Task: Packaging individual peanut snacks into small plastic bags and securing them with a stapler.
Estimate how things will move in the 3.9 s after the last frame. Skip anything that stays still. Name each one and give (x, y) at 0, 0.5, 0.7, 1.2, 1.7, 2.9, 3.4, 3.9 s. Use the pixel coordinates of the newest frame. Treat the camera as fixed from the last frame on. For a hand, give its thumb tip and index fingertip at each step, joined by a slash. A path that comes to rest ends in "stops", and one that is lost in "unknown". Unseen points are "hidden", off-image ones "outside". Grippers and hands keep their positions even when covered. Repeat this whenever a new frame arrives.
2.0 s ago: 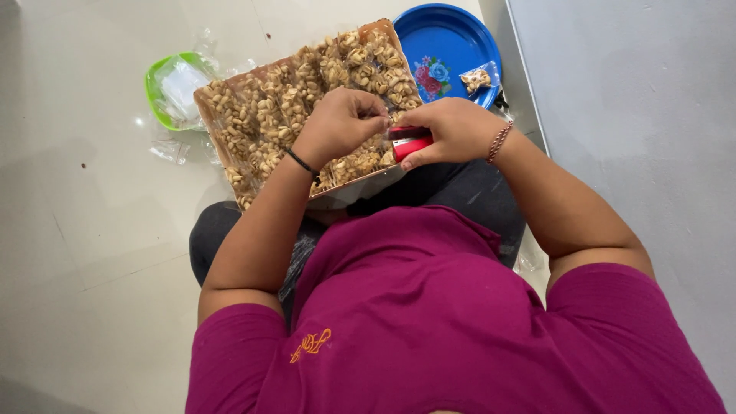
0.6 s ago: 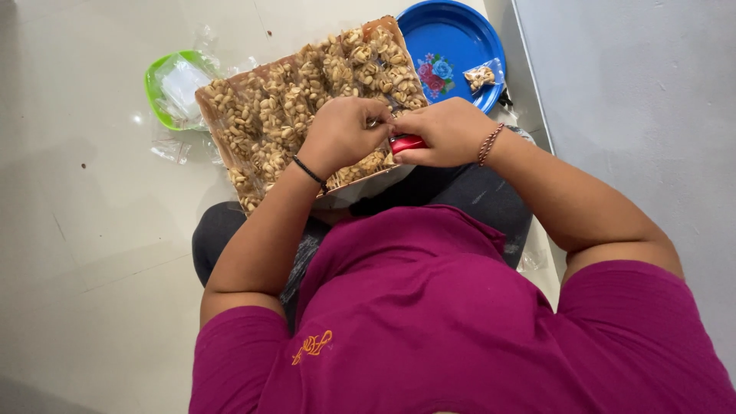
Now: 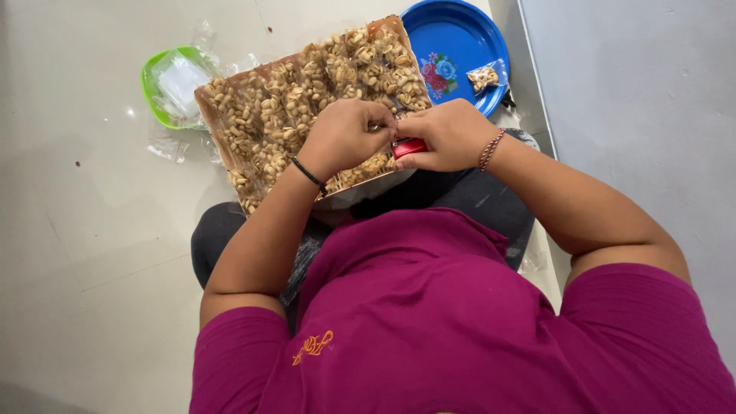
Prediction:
red stapler: (408, 146) (409, 143) (405, 143) (410, 146) (432, 129) (432, 153) (428, 146) (422, 143)
small clear bag of peanuts: (385, 137) (390, 133) (386, 133) (378, 138) (389, 148) (386, 172) (390, 167) (391, 168)
left hand: (389, 135)/(388, 133) (393, 133)/(393, 131) (388, 129)/(389, 126) (373, 114)/(379, 113) (390, 129)/(394, 126) (394, 153)/(395, 149) stops
right hand: (401, 167)/(396, 141) (397, 161)/(412, 138) (395, 160)/(407, 133) (399, 181)/(402, 128) (402, 149)/(408, 126) (406, 167)/(411, 154) (402, 156)/(409, 136) (402, 152)/(404, 135)

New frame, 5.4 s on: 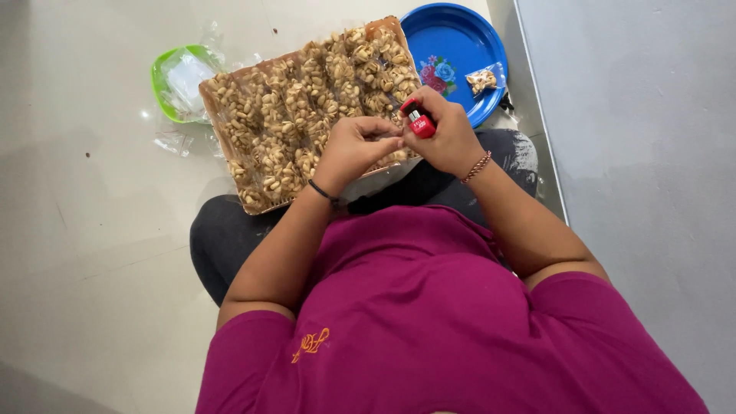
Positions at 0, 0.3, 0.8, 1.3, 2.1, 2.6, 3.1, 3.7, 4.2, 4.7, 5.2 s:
red stapler: (419, 121) (423, 120) (431, 144) (434, 163) (431, 161) (435, 159) (437, 162) (442, 156) (441, 155) (434, 160) (418, 142)
small clear bag of peanuts: (393, 154) (394, 153) (398, 156) (407, 162) (403, 160) (407, 156) (410, 158) (416, 152) (412, 153) (409, 158) (403, 144)
left hand: (400, 145)/(399, 134) (396, 142)/(397, 137) (400, 145)/(403, 139) (407, 156)/(407, 148) (411, 159)/(408, 153) (415, 162)/(412, 154) (417, 166)/(414, 156) (421, 161)/(418, 150) (422, 174)/(419, 148) (420, 175)/(417, 159) (405, 150)/(401, 127)
right hand: (405, 127)/(403, 112) (405, 130)/(403, 112) (420, 176)/(423, 127) (423, 197)/(424, 148) (418, 191)/(430, 148) (424, 187)/(429, 146) (427, 189)/(433, 152) (433, 181)/(437, 146) (430, 185)/(435, 143) (418, 181)/(430, 151) (410, 171)/(416, 120)

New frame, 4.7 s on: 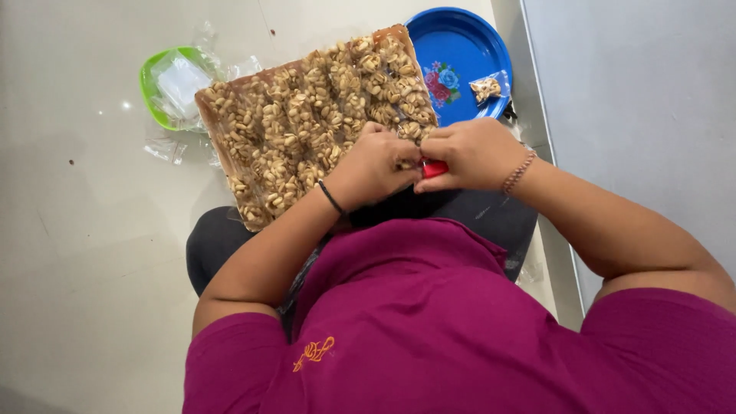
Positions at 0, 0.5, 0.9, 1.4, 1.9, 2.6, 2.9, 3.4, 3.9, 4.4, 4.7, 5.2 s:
red stapler: (435, 167) (419, 148) (422, 152) (441, 130) (414, 146) (442, 146) (423, 125) (418, 132) (418, 132) (433, 138) (442, 144) (440, 155)
small clear bag of peanuts: (409, 164) (403, 151) (402, 151) (405, 155) (396, 152) (381, 151) (389, 154) (389, 151) (392, 154) (392, 148) (391, 149) (404, 150)
left hand: (420, 181)/(417, 166) (405, 157)/(401, 134) (405, 155)/(400, 146) (404, 157)/(407, 148) (405, 151)/(402, 146) (382, 136)/(382, 129) (392, 140)/(389, 133) (385, 135)/(384, 134) (394, 138)/(395, 137) (382, 136)/(382, 133) (386, 137)/(387, 130) (397, 144)/(399, 138)
right hand: (419, 187)/(431, 158) (410, 177)/(417, 127) (414, 188)/(423, 132) (414, 149)/(425, 121) (410, 146)/(407, 132) (420, 158)/(424, 140) (403, 149)/(406, 127) (402, 150)/(401, 128) (402, 149)/(402, 130) (420, 156)/(420, 129) (431, 175)/(431, 137) (434, 188)/(426, 138)

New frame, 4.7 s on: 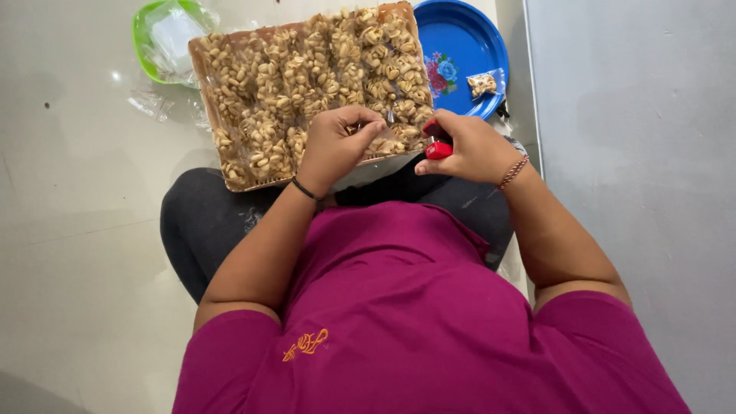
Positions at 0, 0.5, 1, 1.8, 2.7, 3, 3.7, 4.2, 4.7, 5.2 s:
red stapler: (436, 143) (433, 154) (426, 158) (422, 156) (406, 134) (430, 110) (421, 124) (424, 122) (429, 184) (398, 200)
small clear bag of peanuts: (385, 141) (398, 144) (406, 149) (405, 153) (371, 130) (372, 132) (381, 137) (389, 142) (361, 150) (357, 154)
left hand: (381, 129)/(383, 121) (393, 137)/(396, 131) (405, 140)/(404, 139) (408, 142)/(405, 142) (369, 112)/(373, 109) (371, 105)/(371, 105) (382, 118)/(383, 114) (393, 129)/(395, 125) (364, 115)/(369, 118) (360, 114)/(365, 120)
right hand: (421, 173)/(426, 134) (423, 187)/(421, 135) (413, 189)/(418, 139) (413, 175)/(419, 148) (396, 160)/(404, 116) (409, 135)/(416, 94) (401, 138)/(408, 113) (406, 135)/(413, 110) (403, 193)/(420, 178) (373, 200)/(388, 175)

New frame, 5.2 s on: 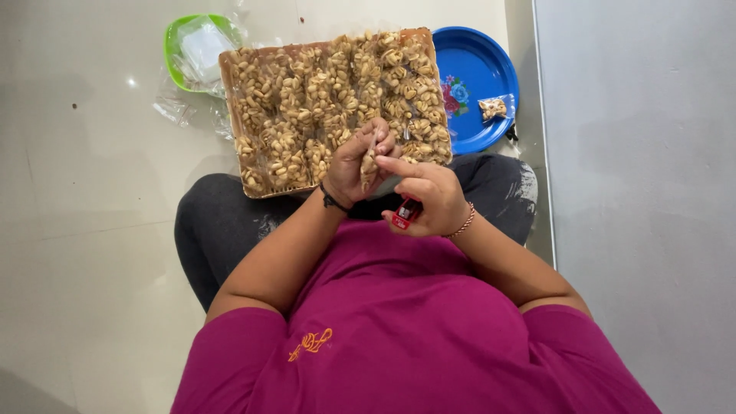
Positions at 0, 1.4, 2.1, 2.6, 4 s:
red stapler: (406, 213) (432, 151) (462, 191) (443, 180) (426, 173)
small clear bag of peanuts: (368, 167) (401, 171) (389, 166) (396, 165) (405, 171)
left hand: (372, 130)/(377, 136) (403, 160)/(408, 155) (389, 152)/(392, 149) (398, 155)/(400, 151) (407, 173)/(406, 162)
right hand: (382, 211)/(398, 188) (410, 163)/(421, 141) (459, 159)/(458, 147) (423, 210)/(436, 160) (421, 193)/(425, 161)

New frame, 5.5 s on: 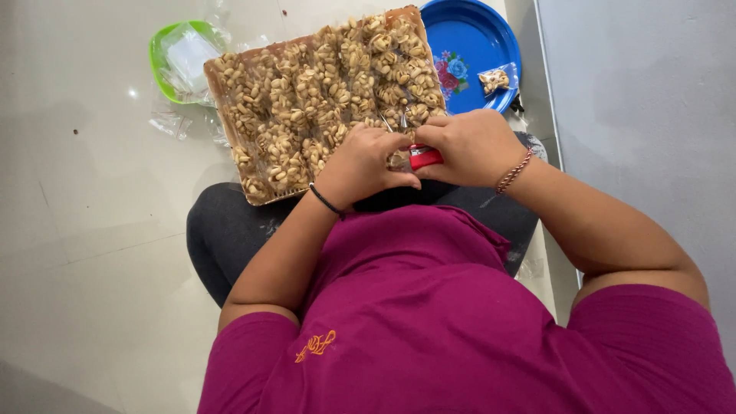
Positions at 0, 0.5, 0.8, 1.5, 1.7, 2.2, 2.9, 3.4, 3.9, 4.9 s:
red stapler: (425, 156) (422, 158) (421, 150) (428, 128) (418, 126) (422, 122) (438, 121) (437, 123) (453, 118) (526, 43)
small clear bag of peanuts: (400, 159) (400, 155) (393, 143) (385, 145) (382, 155) (383, 149) (395, 128) (407, 117) (423, 118) (508, 53)
left hand: (419, 188)/(409, 145) (421, 181)/(411, 150) (408, 180)/(401, 126) (377, 121)/(377, 123) (393, 139)/(387, 129) (381, 131)/(384, 125) (392, 136)/(386, 105) (404, 135)/(394, 121) (420, 138)/(415, 125) (378, 98)/(380, 89)
right hand: (424, 174)/(425, 143) (422, 175)/(422, 147) (415, 175)/(422, 130) (404, 146)/(422, 109) (392, 137)/(405, 112) (396, 137)/(407, 111) (409, 139)/(431, 102) (409, 141)/(426, 110) (427, 133)/(444, 104) (508, 46)/(533, 39)

